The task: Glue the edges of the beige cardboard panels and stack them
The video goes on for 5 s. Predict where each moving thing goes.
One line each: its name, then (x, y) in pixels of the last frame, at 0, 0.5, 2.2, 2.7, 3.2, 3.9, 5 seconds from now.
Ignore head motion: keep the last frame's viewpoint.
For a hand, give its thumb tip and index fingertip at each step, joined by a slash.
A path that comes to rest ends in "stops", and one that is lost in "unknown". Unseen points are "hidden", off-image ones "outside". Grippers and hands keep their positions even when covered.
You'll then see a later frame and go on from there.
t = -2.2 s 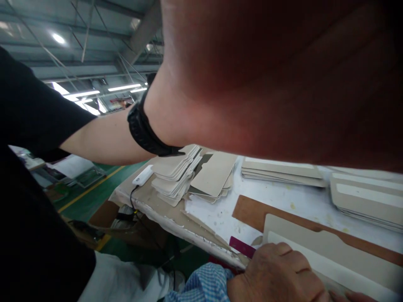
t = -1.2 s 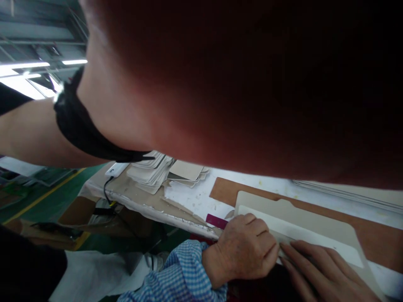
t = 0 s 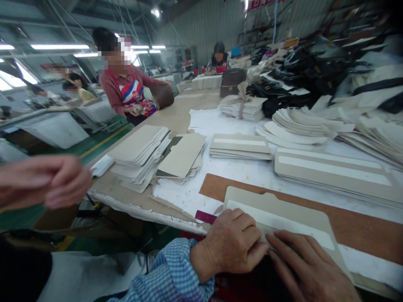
glue bottle with green nozzle: hidden hidden hidden hidden (393, 213) (307, 199) (264, 181)
beige tabbed cardboard panel: (279, 229) (270, 221) (274, 221) stops
left hand: (266, 245)/(254, 242) (261, 239)/(261, 237) (270, 233)/(268, 222) (270, 233)/(265, 221) (268, 232)/(266, 221) (271, 233)/(267, 222) (271, 232)/(265, 224)
right hand: (277, 258)/(265, 244) (340, 257)/(331, 248) unknown

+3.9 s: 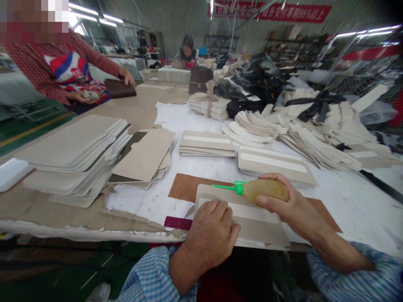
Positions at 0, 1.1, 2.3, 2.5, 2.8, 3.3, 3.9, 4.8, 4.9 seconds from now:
glue bottle with green nozzle: (263, 191) (232, 179) (237, 174) (238, 174) (237, 174) (248, 173) (268, 176) (326, 193) (328, 193)
right hand: (253, 197)/(259, 181) (225, 186)/(228, 172) (232, 180)/(232, 168) (233, 180)/(234, 168) (232, 180)/(232, 168) (241, 180)/(243, 170) (260, 181)/(265, 174) (312, 195)/(317, 189) (315, 196)/(319, 190)

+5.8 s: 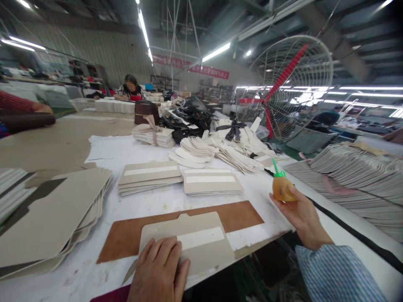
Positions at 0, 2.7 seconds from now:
right hand: (285, 186)/(286, 184) (253, 170)/(255, 170)

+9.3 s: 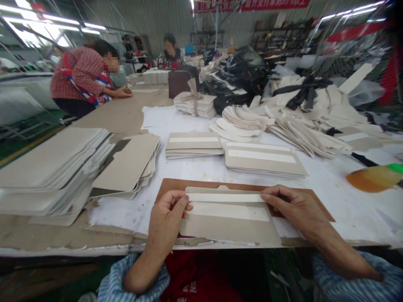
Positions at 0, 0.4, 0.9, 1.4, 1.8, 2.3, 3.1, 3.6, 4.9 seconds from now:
narrow white strip: (225, 198) (223, 194) (223, 195) (223, 195) (221, 193) (220, 193) (223, 191) (218, 193) (224, 196)
left hand: (188, 195)/(187, 198) (184, 193)/(188, 196) (186, 194)/(184, 182) (187, 194)/(186, 184) (188, 191)/(190, 192) (187, 193)/(186, 191) (187, 193)/(183, 186) (215, 210)/(210, 196) (190, 212)/(180, 191)
right hand: (260, 194)/(262, 199) (255, 192)/(257, 196) (257, 195)/(259, 197) (256, 195)/(259, 196) (257, 192)/(257, 193) (257, 192)/(258, 194) (310, 178)/(308, 185) (227, 202)/(226, 199) (272, 207)/(273, 197)

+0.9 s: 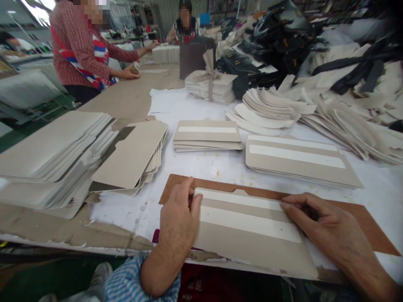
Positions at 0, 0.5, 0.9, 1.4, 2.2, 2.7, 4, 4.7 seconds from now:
beige tabbed cardboard panel: (247, 229) (247, 229) (247, 229) (247, 229) (247, 229) (238, 223) (249, 240) (309, 151)
narrow white strip: (239, 200) (240, 200) (237, 198) (236, 197) (241, 198) (233, 197) (243, 204) (298, 140)
left hand: (195, 194)/(193, 180) (196, 194)/(196, 182) (197, 192)/(199, 192) (196, 193)/(194, 190) (196, 198)/(192, 187) (229, 217)/(223, 199) (199, 221)/(188, 192) (231, 216)/(220, 186)
right hand: (283, 204)/(283, 204) (283, 204)/(284, 204) (285, 202)/(283, 202) (285, 201)/(285, 203) (383, 197)/(375, 205) (245, 211)/(242, 204) (312, 228)/(307, 211) (339, 142)/(341, 138)

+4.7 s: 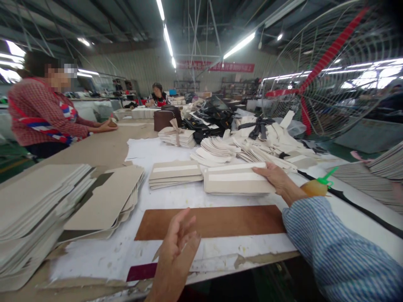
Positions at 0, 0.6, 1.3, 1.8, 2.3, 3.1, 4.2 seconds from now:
beige tabbed cardboard panel: (238, 176) (235, 178) (234, 179) (233, 180) (230, 183) stops
beige tabbed cardboard panel: (176, 169) (176, 169) (176, 169) (176, 169) (176, 169) (170, 171) (196, 247)
left hand: (194, 229)/(188, 210) (214, 191)/(207, 178) (216, 193)/(207, 180) (216, 194)/(209, 181) (198, 193)/(190, 181) (165, 191)/(163, 184) (191, 269)/(197, 254)
right hand: (251, 169)/(254, 167) (248, 172)/(251, 166) (255, 171)/(255, 170) (252, 173)/(254, 171) (248, 168)/(247, 161) (181, 177)/(183, 174) (214, 272)/(197, 259)

